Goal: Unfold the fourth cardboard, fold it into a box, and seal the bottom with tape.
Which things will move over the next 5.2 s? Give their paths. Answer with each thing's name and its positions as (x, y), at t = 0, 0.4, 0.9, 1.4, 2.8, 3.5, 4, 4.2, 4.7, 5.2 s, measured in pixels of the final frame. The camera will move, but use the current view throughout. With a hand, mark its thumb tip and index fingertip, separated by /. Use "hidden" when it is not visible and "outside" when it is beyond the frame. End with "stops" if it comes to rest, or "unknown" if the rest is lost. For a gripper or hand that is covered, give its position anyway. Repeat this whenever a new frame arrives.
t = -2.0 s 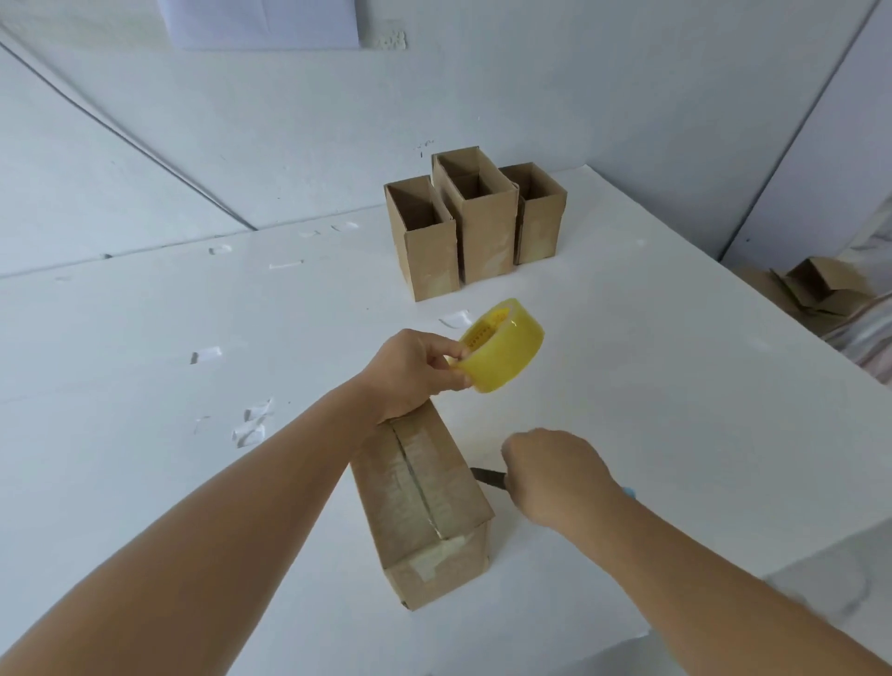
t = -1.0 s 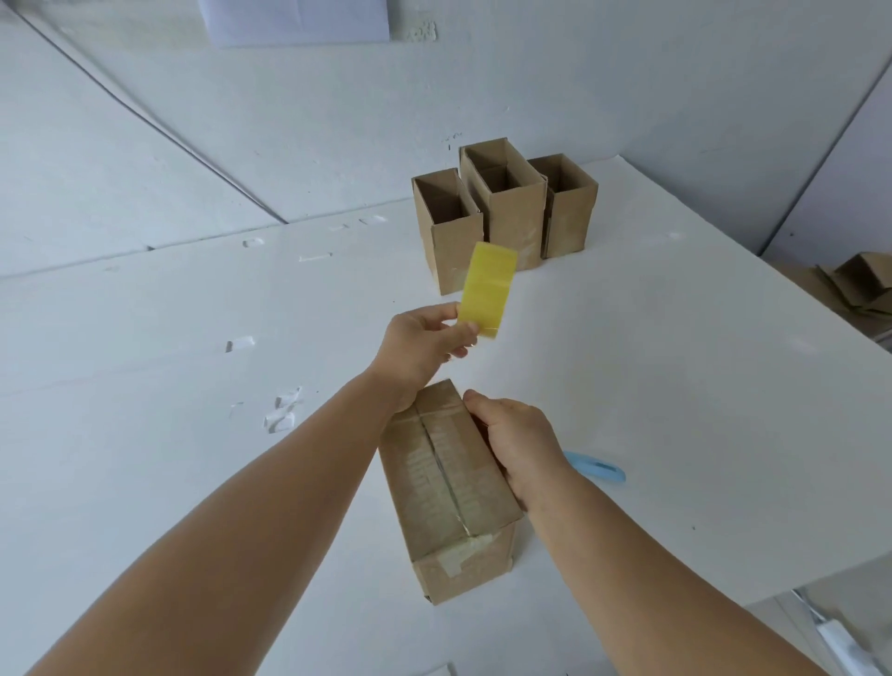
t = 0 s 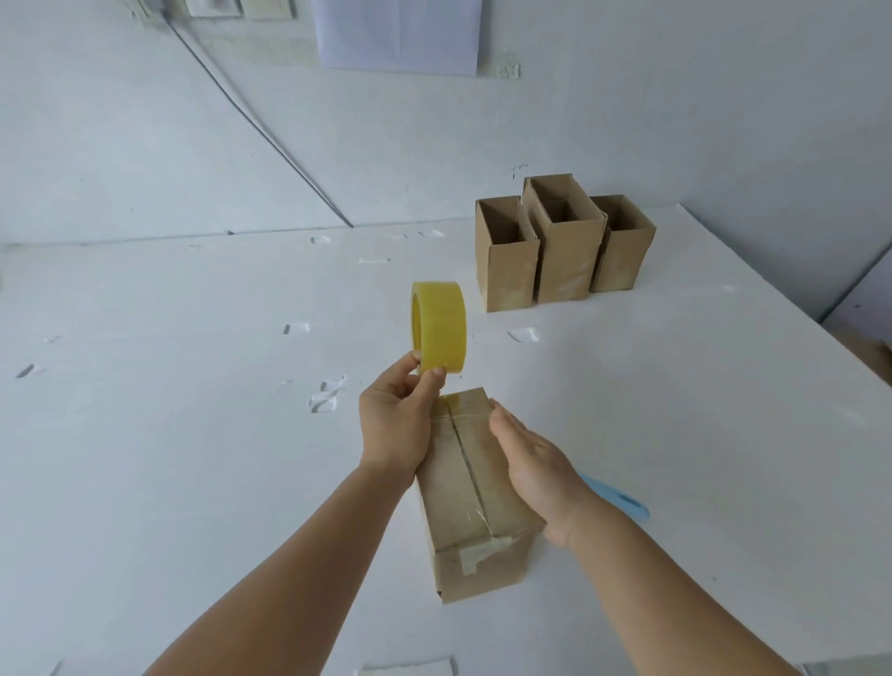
cardboard box with taped bottom: (477, 493) (477, 470) (456, 464) (456, 464) (456, 464) (456, 464) (456, 464) (456, 464) (454, 470) (456, 473)
yellow tape roll: (439, 326) (454, 304) (451, 282) (453, 318) (562, 448) (561, 483) (547, 498) (547, 498) (543, 500) (541, 502)
left hand: (440, 368)/(448, 354) (450, 345)/(458, 334) (429, 326)/(437, 307) (426, 346)/(437, 334) (401, 485)/(388, 495) (377, 502)/(372, 508) (405, 506)/(401, 510) (422, 512)/(394, 513) (432, 564)/(421, 480) (469, 514)/(469, 437)
right hand: (487, 402)/(475, 399) (465, 376)/(475, 344) (469, 312)/(483, 291) (438, 357)/(489, 294) (538, 394)/(556, 400) (530, 442)/(553, 443) (519, 466)/(541, 466) (513, 468)/(538, 467) (511, 464)/(536, 467) (508, 463)/(531, 463)

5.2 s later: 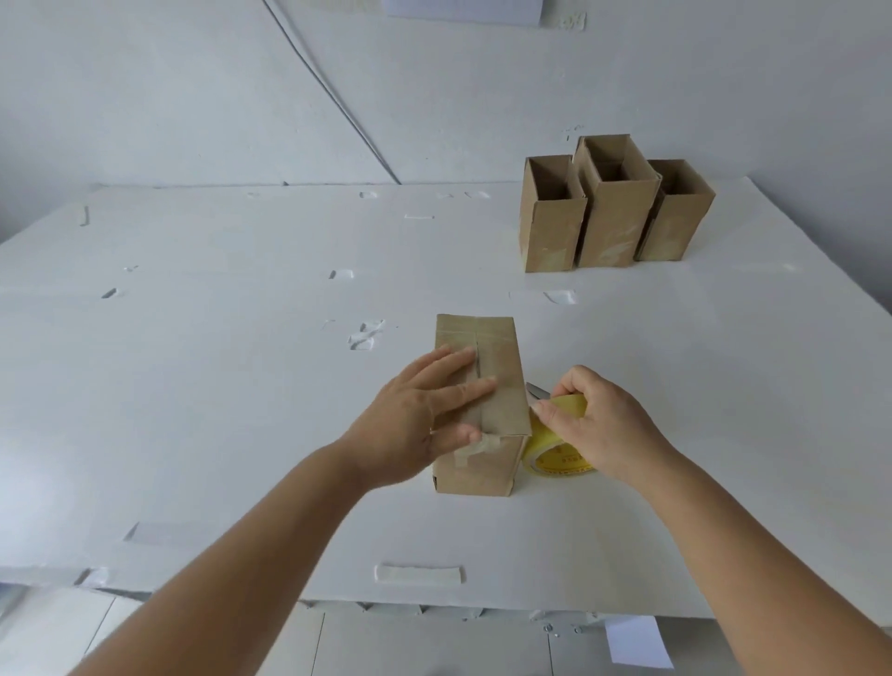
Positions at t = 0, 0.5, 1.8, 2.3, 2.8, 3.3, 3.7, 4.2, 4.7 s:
cardboard box with taped bottom: (481, 406) (469, 407) (452, 407) (450, 411) (453, 413) stops
yellow tape roll: (559, 436) (570, 424) (581, 380) (585, 368) (585, 357) (586, 350) stops
knife with light blue handle: (539, 393) (539, 393) (539, 393) (598, 440) (658, 448) (676, 426) (614, 434) (598, 422) (551, 427)
left hand: (490, 429)/(496, 368) (552, 441)/(560, 371) (554, 392)/(559, 393) (553, 385)/(564, 380) (553, 376)/(568, 369) (557, 372)/(571, 365) (560, 371)/(567, 371) (560, 372)/(568, 364) (562, 365)/(571, 358)
right hand: (531, 399)/(553, 401) (570, 394)/(564, 386) (630, 335)/(616, 311) (618, 463)/(599, 428) (671, 468)/(658, 445) (680, 443)/(669, 398) (630, 442)/(597, 399) (634, 428)/(593, 392) (589, 449)/(555, 416)

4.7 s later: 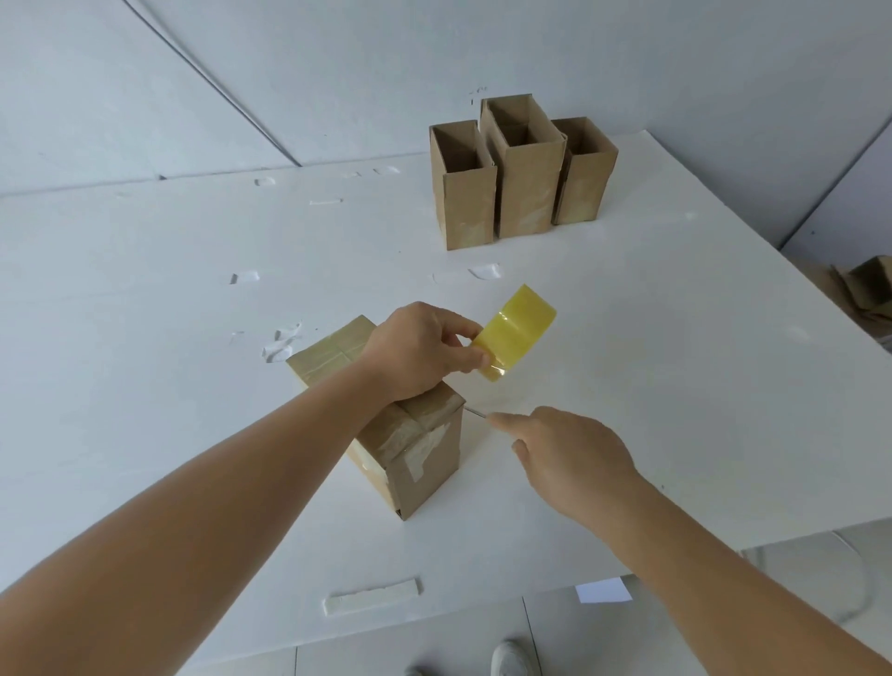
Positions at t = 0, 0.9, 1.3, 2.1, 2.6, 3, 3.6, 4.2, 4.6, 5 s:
cardboard box with taped bottom: (387, 421) (391, 418) (393, 414) (387, 419) (394, 427) (401, 427) (393, 421) (378, 421) (378, 422) (367, 422)
yellow tape roll: (513, 332) (513, 326) (458, 257) (422, 290) (459, 297) (480, 312) (579, 360) (596, 378) stops
knife with light blue handle: (488, 417) (567, 435) stops
left hand: (489, 352)/(497, 343) (493, 347)/(496, 338) (454, 289)/(457, 277) (412, 318)/(411, 303) (442, 337)/(449, 311) (468, 326)/(436, 340) (435, 443)/(434, 378) (411, 453)/(398, 391) (386, 469)/(377, 387) (371, 474)/(309, 367)
right hand: (528, 432)/(490, 404) (453, 371)/(449, 389) (450, 383)/(464, 399) (461, 361)/(447, 357) (447, 337)/(441, 317) (470, 344)/(459, 318) (575, 388)/(559, 379) (417, 408)/(416, 356) (438, 418)/(418, 369) (412, 403)/(398, 355)

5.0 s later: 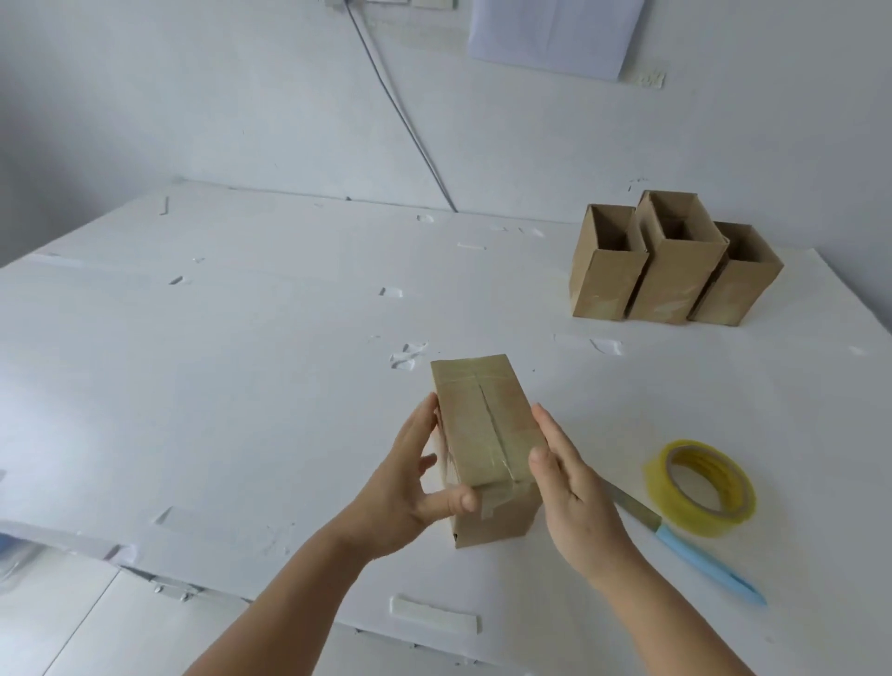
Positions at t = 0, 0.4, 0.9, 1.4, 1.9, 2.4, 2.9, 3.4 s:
cardboard box with taped bottom: (489, 447) (492, 448) (490, 360) (501, 369) (505, 369) (535, 292) (537, 264) (552, 255)
left hand: (491, 494)/(455, 384) (477, 394)/(464, 346) (466, 374)/(456, 305) (476, 414)/(464, 370) (467, 413)/(478, 363) (486, 326)/(504, 300) (506, 291)/(514, 287) (524, 282)/(530, 287)
right hand: (531, 445)/(528, 398) (479, 386)/(476, 345) (515, 354)/(523, 316) (525, 395)/(539, 368) (535, 398)/(538, 379) (560, 333)/(559, 303) (548, 313)/(565, 285) (552, 308)/(577, 287)

